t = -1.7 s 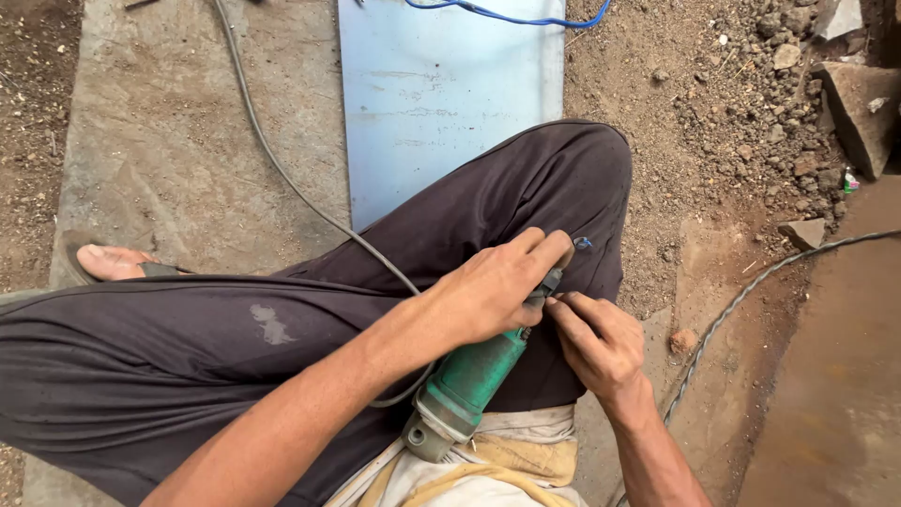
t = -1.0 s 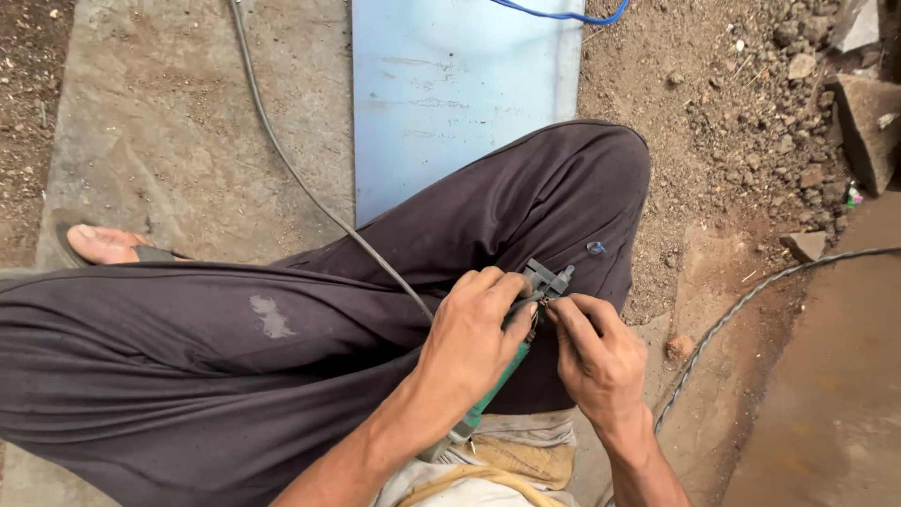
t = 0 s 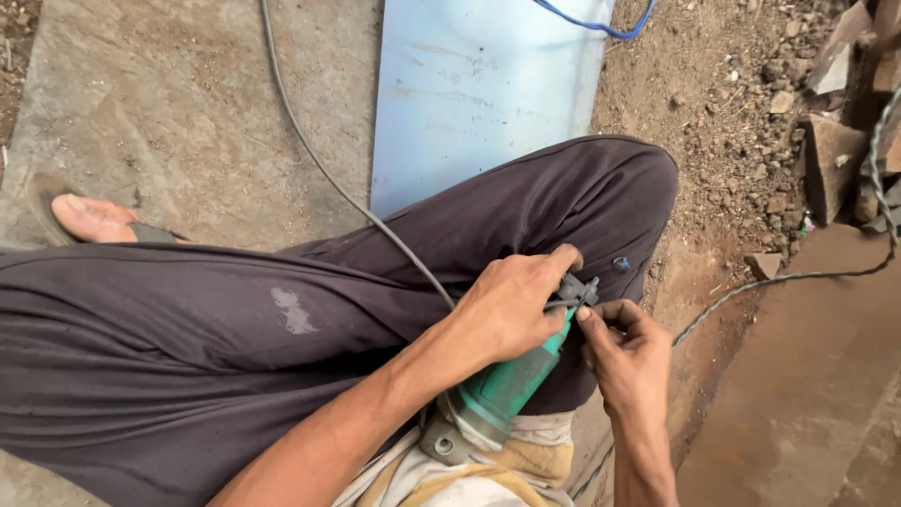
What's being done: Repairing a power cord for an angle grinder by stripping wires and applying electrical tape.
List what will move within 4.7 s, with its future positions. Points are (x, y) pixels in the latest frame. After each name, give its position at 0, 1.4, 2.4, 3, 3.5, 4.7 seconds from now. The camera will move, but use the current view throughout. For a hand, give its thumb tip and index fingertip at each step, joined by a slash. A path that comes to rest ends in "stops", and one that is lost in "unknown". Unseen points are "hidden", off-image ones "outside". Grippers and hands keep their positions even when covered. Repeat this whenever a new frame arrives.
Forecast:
green angle grinder: (510, 375) (515, 378) (534, 359) (529, 361) (525, 356) (530, 349)
grey power cord: (373, 218) (383, 221) (415, 205) (409, 204) (393, 200) (390, 191)
left hand: (565, 310)/(570, 264) (577, 328)/(575, 287) (582, 308)/(583, 267) (592, 311)/(584, 268) (581, 303)/(581, 263) (591, 292)/(598, 252)
right hand: (581, 311)/(585, 321) (584, 322)/(581, 320) (588, 318)/(610, 313) (580, 324)/(578, 318) (583, 330)/(584, 325) (591, 330)/(591, 331)

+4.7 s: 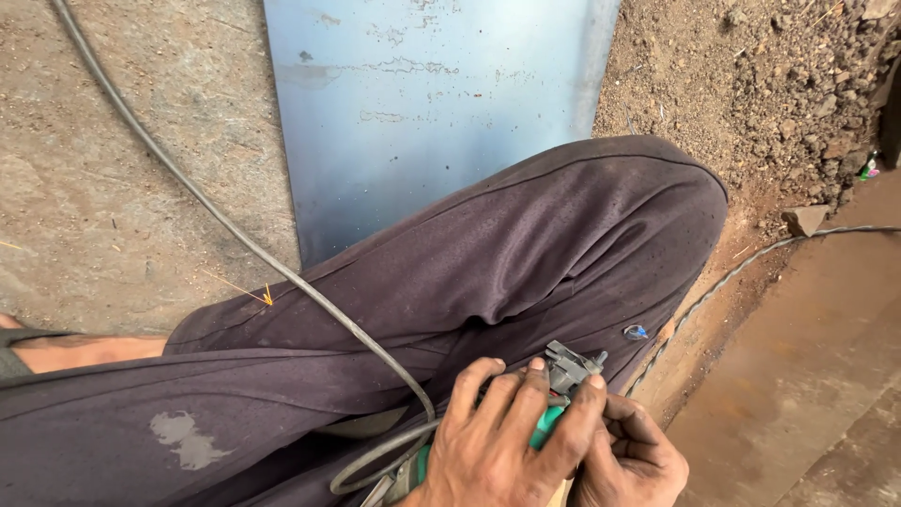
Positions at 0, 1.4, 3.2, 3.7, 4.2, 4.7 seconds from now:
green angle grinder: (507, 458) (492, 490) (476, 494) (483, 491) stops
grey power cord: (298, 282) (311, 336) (287, 287) (284, 303) stops
left hand: (584, 424)/(596, 376) (564, 451)/(576, 399) (558, 422)/(568, 372) (567, 426)/(578, 371) (570, 425)/(578, 367) (572, 433)/(596, 387)
right hand: (590, 398)/(590, 396) (567, 396)/(572, 405) outside unknown

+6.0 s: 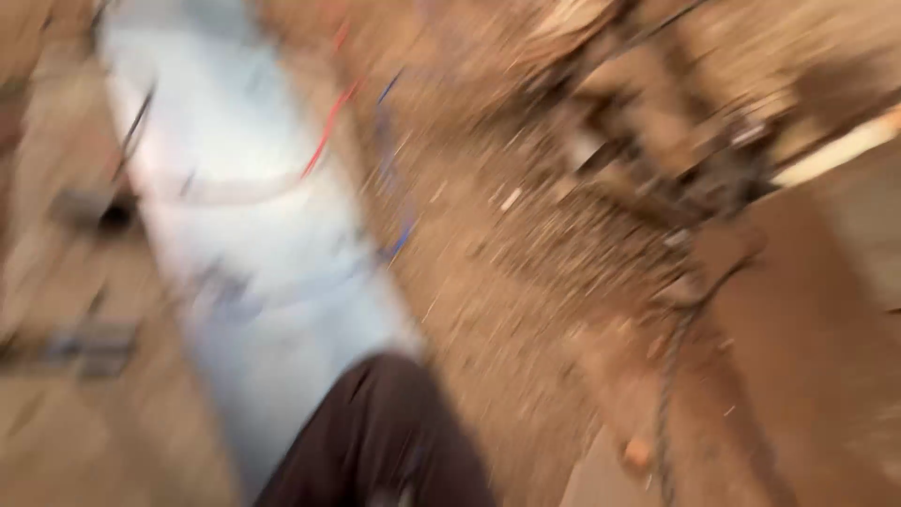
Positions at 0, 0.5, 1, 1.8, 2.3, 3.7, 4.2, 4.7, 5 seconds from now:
screwdriver with green handle and yellow shaft: hidden outside outside (468, 482) (458, 497) hidden hidden hidden outside

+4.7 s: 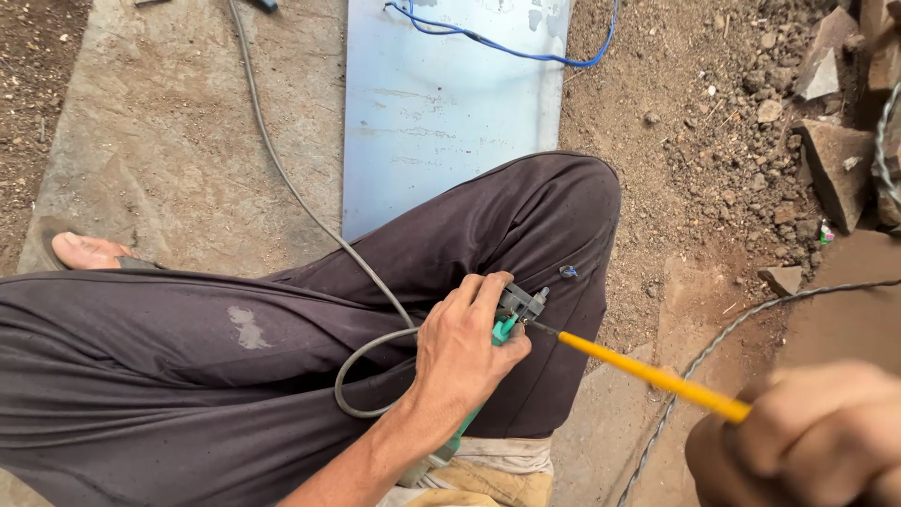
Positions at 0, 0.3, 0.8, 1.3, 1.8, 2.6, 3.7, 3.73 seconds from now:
screwdriver with green handle and yellow shaft: hidden (704, 417) (768, 375) outside (799, 358) (786, 353) (767, 378) (768, 383)
grey power cord: (343, 244) (343, 242) (334, 251) (365, 244) (354, 244) stops

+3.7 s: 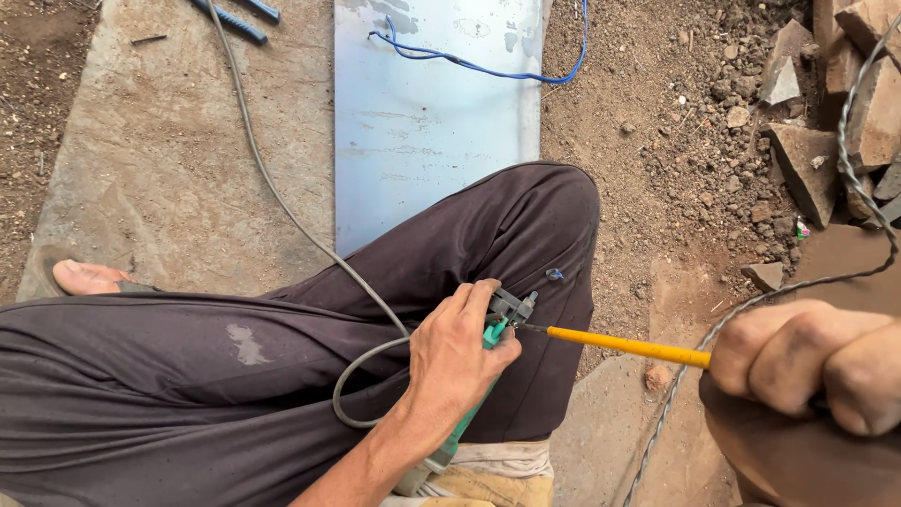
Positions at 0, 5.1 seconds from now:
green angle grinder: (460, 392) (475, 367)
screwdriver with green handle and yellow shaft: (725, 363) (766, 261)
grey power cord: (336, 259) (347, 242)
right hand: (699, 398)/(858, 401) outside/(891, 329)

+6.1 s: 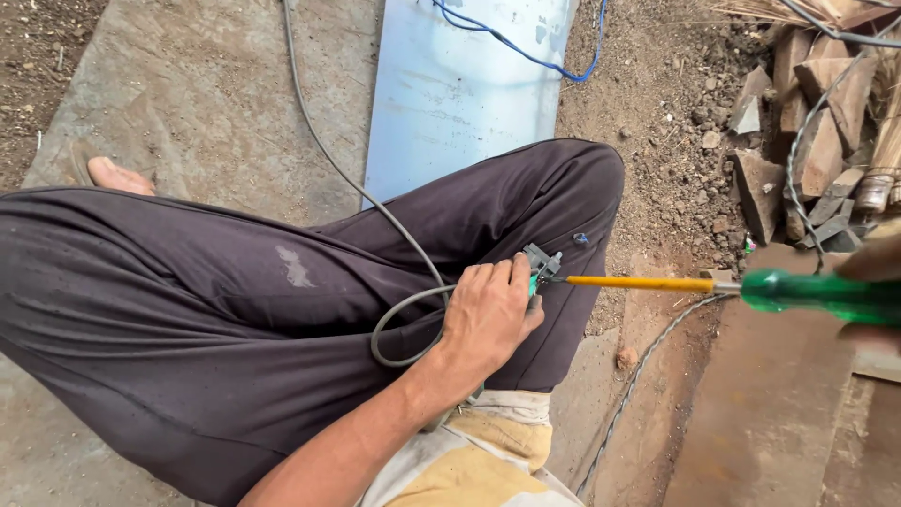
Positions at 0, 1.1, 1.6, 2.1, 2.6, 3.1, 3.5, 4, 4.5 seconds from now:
screwdriver with green handle and yellow shaft: (725, 287) (734, 285) (724, 288) (722, 289) (720, 276) (726, 288) (718, 285) (769, 343) (813, 393)
left hand: (537, 306)/(521, 257) (545, 308)/(530, 259) (541, 308)/(528, 261) (542, 310)/(527, 263) (540, 310)/(526, 263) (541, 314)/(528, 268) (540, 309)/(524, 263) (540, 305)/(524, 262) (483, 283)/(481, 273)
right hand: (798, 300)/(797, 298) (826, 302)/(826, 250) (812, 308)/(825, 254) (819, 327)/(800, 274) (794, 300)/(798, 253) (834, 328)/(780, 287) (787, 323)/(764, 276) unknown

